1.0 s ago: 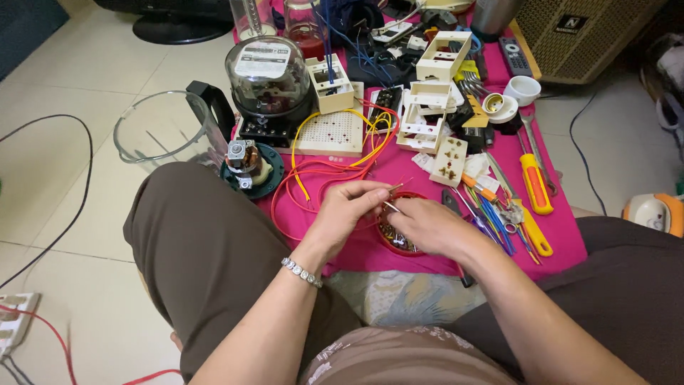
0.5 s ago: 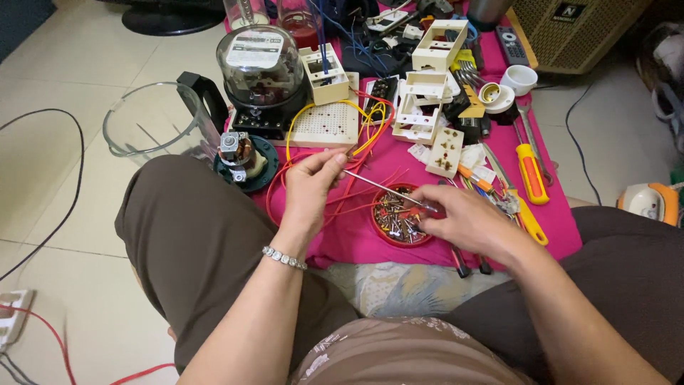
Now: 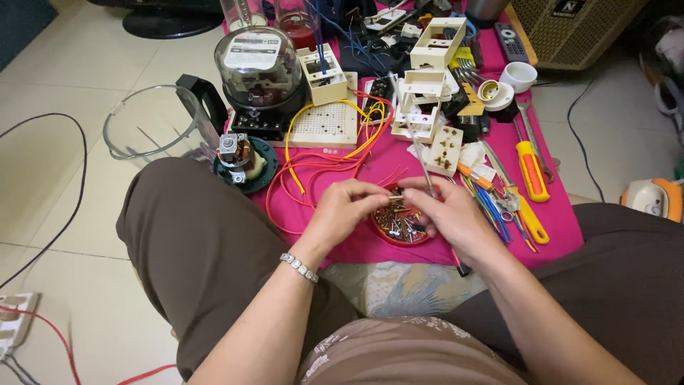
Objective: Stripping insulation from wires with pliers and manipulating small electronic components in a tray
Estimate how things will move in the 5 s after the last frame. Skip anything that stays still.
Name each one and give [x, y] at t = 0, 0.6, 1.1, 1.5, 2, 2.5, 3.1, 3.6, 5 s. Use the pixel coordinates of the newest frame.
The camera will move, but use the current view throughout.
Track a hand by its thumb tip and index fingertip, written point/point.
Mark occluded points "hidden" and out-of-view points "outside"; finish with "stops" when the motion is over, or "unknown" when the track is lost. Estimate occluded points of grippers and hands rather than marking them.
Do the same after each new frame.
long screwdriver with dark red handle: [419, 153] [414, 150] [407, 148] [409, 141] [416, 142] [412, 145] [419, 146] [422, 146] [387, 153]
small brass terminal connector: [395, 198] [392, 192] [391, 193] [391, 185] [396, 185] [393, 187] [396, 186] [395, 185] [388, 191]
left hand: [387, 204]/[386, 194] [383, 200]/[384, 194] [386, 200]/[385, 191] [379, 190]/[381, 181] [379, 193]/[379, 187] [380, 195]/[382, 191] [375, 194]/[378, 191] [378, 199]/[381, 189] [380, 201]/[382, 191]

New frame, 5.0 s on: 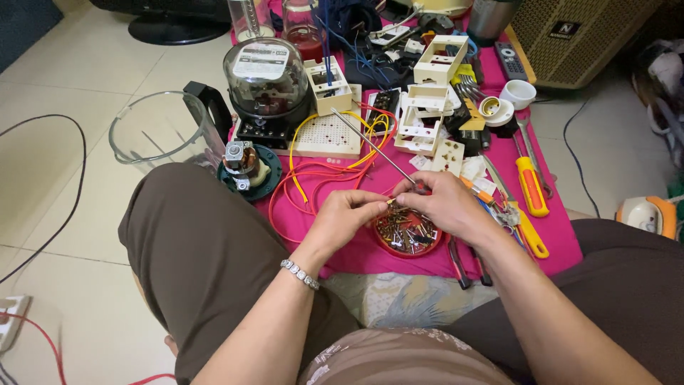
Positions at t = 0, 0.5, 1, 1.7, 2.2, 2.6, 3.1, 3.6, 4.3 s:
long screwdriver with dark red handle: [391, 164] [384, 167] [413, 195] [410, 223] [413, 222] [412, 221] [417, 219] [421, 220] [428, 223]
short red wire: [386, 202] [384, 203] [346, 164] [343, 164] [345, 164] [345, 163] [350, 165] stops
small brass terminal connector: [391, 201] [388, 203] [369, 189] [343, 171] [344, 170] [345, 170] [351, 171] stops
left hand: [383, 211]/[385, 201] [384, 209]/[383, 205] [344, 173]/[343, 171] [341, 170]/[341, 170] [343, 169]/[342, 170] [343, 170]/[343, 170] [346, 171]/[347, 170] stops
right hand: [401, 205]/[399, 195] [396, 208]/[393, 195] [415, 232]/[416, 201] [425, 255]/[419, 231] [429, 255]/[423, 233] [429, 254]/[423, 231] [433, 244]/[437, 226] [454, 228]/[448, 250] [451, 244]/[453, 242]

